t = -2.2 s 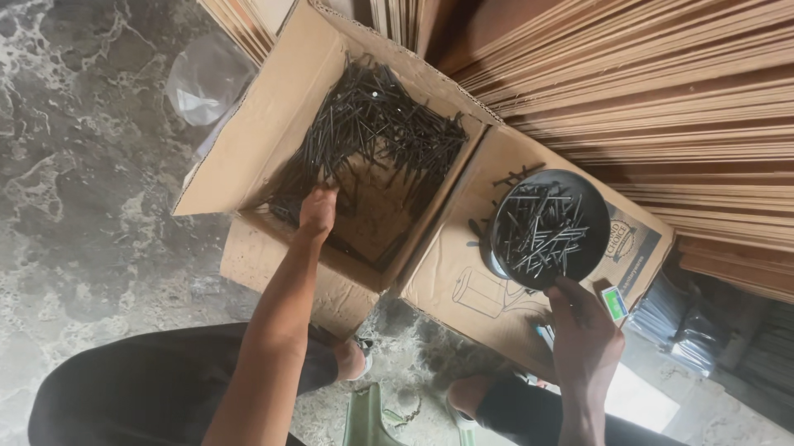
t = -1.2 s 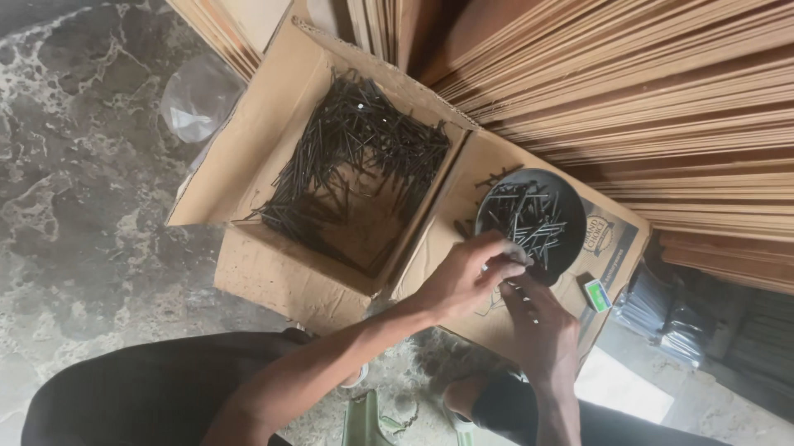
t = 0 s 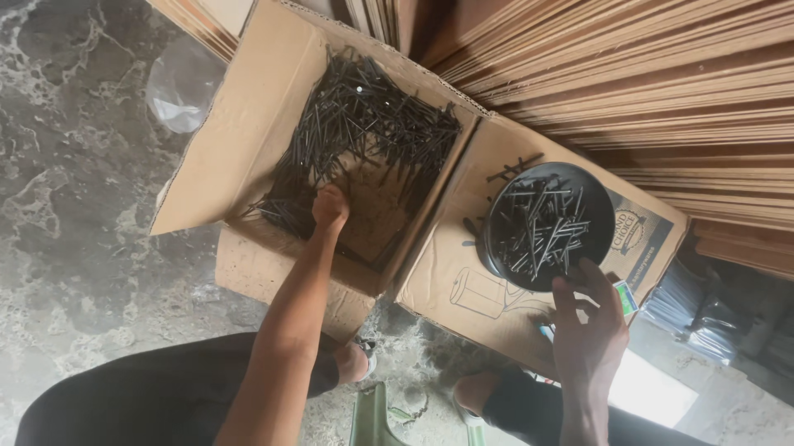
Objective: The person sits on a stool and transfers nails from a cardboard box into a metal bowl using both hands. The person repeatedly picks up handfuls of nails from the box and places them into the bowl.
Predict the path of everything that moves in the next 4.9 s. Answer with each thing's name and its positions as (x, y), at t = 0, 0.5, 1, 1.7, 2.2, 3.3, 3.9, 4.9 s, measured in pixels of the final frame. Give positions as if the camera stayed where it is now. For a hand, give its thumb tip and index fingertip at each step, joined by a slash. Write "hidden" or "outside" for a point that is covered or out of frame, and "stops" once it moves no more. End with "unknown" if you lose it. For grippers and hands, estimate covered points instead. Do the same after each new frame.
small bunch of dark nails: (333, 188) (343, 197) (381, 211) (579, 353) hidden hidden hidden hidden
small bunch of dark nails: hidden hidden hidden hidden hidden (326, 221) (531, 365) hidden
left hand: (341, 202)/(327, 186) (349, 213)/(345, 201) (392, 215)/(393, 213) (363, 227)/(361, 229) (326, 219)/(322, 216) (332, 213)/(333, 214) (496, 366)/(523, 353) (332, 228)/(334, 213)
right hand: (561, 282)/(581, 264) (559, 292)/(577, 272) (559, 334)/(566, 310) (586, 354)/(580, 333) (541, 317)/(563, 293) (546, 336)/(557, 306) (554, 409)/(561, 370) (584, 308)/(587, 297)

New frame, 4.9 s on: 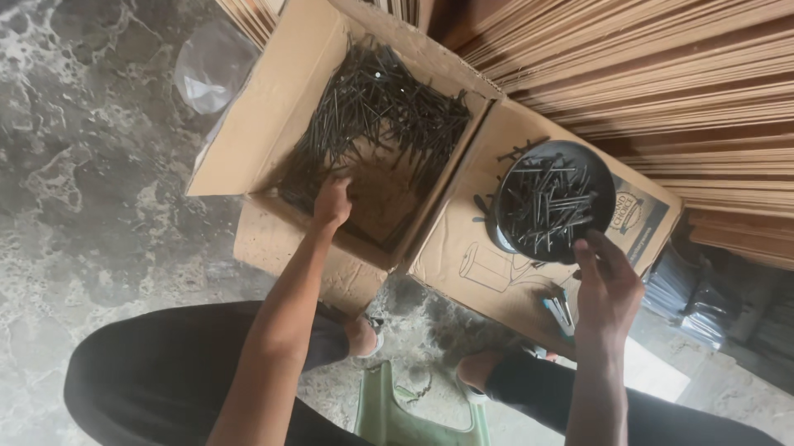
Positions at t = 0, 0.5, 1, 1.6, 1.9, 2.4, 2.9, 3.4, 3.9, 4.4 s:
small bunch of dark nails: hidden hidden (349, 167) (445, 167) (535, 274) (601, 243) hidden hidden hidden hidden
small bunch of dark nails: hidden hidden hidden hidden hidden hidden hidden (341, 194) (472, 221) (535, 294)
left hand: (347, 200)/(348, 186) (351, 194)/(355, 189) (356, 179)/(359, 169) (443, 179)/(456, 163) (525, 253)/(537, 249) (356, 186)/(350, 179) (338, 214)/(340, 215) (347, 206)/(347, 206) (465, 228)/(471, 213) (528, 272)/(529, 258)
right hand: (586, 244)/(587, 237) (560, 247)/(562, 236) (568, 262)/(569, 245) (560, 302)/(566, 280) (534, 315)/(531, 298) (600, 279)/(591, 274) (575, 258)/(599, 242) (577, 271)/(595, 251) (569, 314)/(580, 284) (540, 317)/(539, 306)

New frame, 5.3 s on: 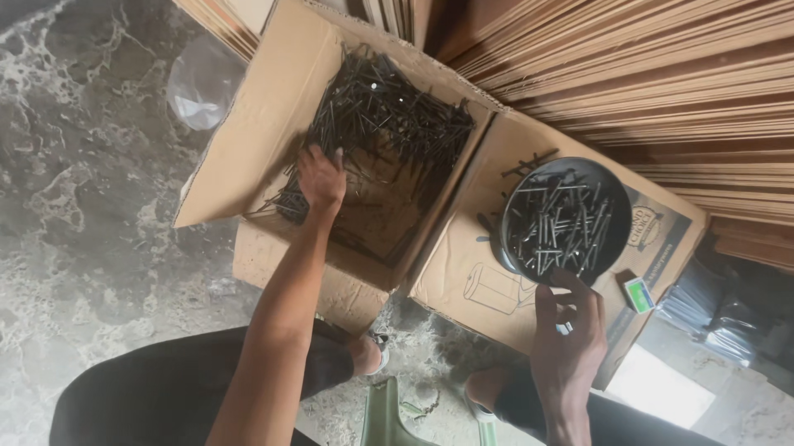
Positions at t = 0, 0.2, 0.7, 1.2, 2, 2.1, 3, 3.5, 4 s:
small bunch of dark nails: hidden hidden (350, 178) (560, 380) (627, 397) (619, 385) hidden hidden hidden
left hand: (340, 149)/(313, 146) (338, 147)/(318, 136) (355, 168)/(361, 188) (524, 324)/(525, 336) (405, 231)/(408, 230) (399, 226)/(402, 227) (385, 160)/(386, 137) (413, 169)/(412, 137) (417, 145)/(419, 149)
right hand: (546, 292)/(556, 274) (537, 286)/(544, 269) (516, 305)/(524, 285) (577, 351)/(559, 330) (602, 316)/(607, 305) (589, 315)/(594, 302) (494, 330)/(479, 310) (505, 305)/(494, 293) (510, 309)/(501, 297)

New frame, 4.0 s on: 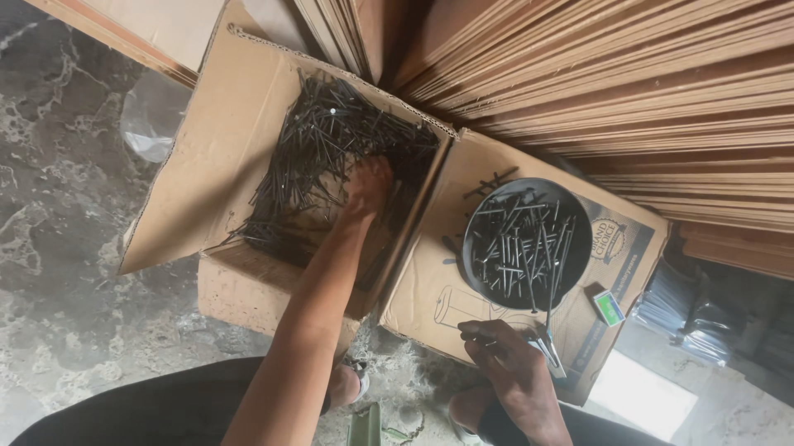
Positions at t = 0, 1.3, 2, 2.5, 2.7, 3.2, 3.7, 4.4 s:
small bunch of dark nails: (372, 165) (521, 428) (539, 384) hidden hidden hidden hidden hidden
small bunch of dark nails: hidden hidden hidden hidden hidden (368, 193) (369, 241) (502, 412)
left hand: (382, 170)/(384, 174) outside (357, 268)/(359, 266) (358, 232)/(358, 216) (350, 211)/(351, 193) (366, 199)/(370, 207) (381, 244)/(379, 234) (497, 427)/(490, 422)
right hand: (469, 347)/(461, 333) (530, 421)/(517, 393) (534, 395)/(555, 356) (434, 392)/(435, 357) (425, 387)/(420, 357) (423, 375)/(419, 353) (437, 400)/(433, 370) (512, 411)/(515, 395)

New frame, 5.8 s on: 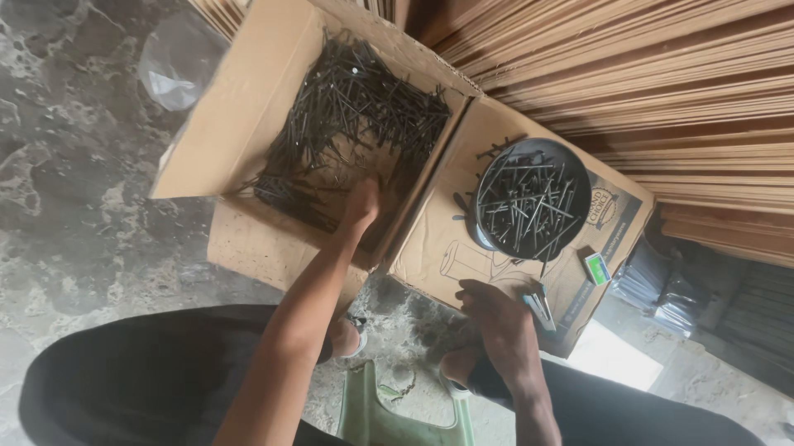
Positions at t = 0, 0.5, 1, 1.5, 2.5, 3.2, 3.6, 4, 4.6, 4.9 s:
small bunch of dark nails: hidden hidden (402, 145) (380, 175) (567, 279) hidden hidden hidden hidden hidden
left hand: (370, 194)/(374, 183) (395, 160)/(398, 141) (406, 155)/(407, 153) (384, 180)/(382, 187) (428, 208)/(430, 234) (375, 190)/(382, 205) (391, 176)/(390, 172) (394, 188)/(393, 182) (380, 194)/(381, 200) (379, 186)/(387, 196)
right hand: (464, 300)/(461, 285) (456, 292)/(451, 278) (466, 288)/(459, 279) (468, 298)/(458, 292) (567, 267)/(560, 268) (503, 287)/(505, 270) (495, 283)/(493, 271) (484, 279)/(481, 268) (480, 290)/(477, 277) (469, 304)/(465, 288)

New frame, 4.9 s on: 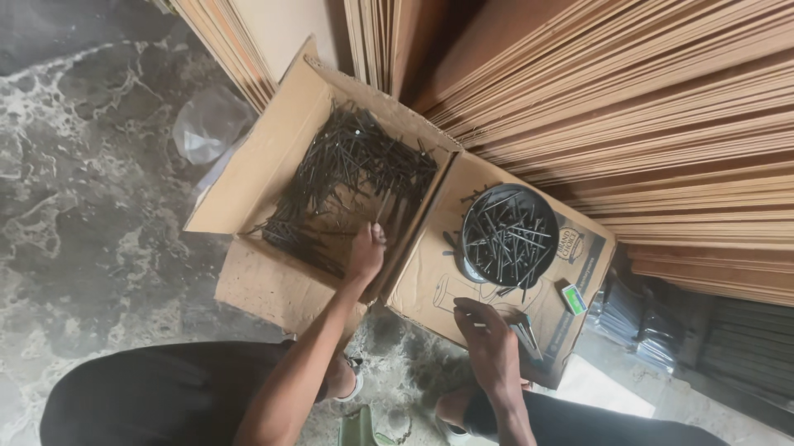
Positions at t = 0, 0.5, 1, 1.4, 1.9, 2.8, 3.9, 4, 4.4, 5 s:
small bunch of dark nails: (376, 232) (522, 320) (544, 287) hidden hidden hidden hidden hidden hidden hidden
small bunch of dark nails: hidden hidden hidden hidden hidden (374, 226) (521, 287) (525, 274) hidden hidden
left hand: (379, 227)/(386, 236) (514, 330)/(523, 312) (388, 241)/(385, 240) (377, 258)/(369, 250) (386, 221)/(379, 201) (376, 230)/(374, 232) (428, 261)/(436, 271) (401, 247)/(411, 255) (370, 253)/(367, 244) (385, 223)/(399, 203)
right hand: (460, 315)/(456, 303) (519, 322)/(519, 310) (546, 279)/(542, 274) (501, 302)/(501, 290) (460, 311)/(455, 302) (464, 310)/(459, 303) (520, 285)/(518, 284) (523, 276)/(523, 273) (486, 299)/(487, 284) (459, 303)/(454, 294)

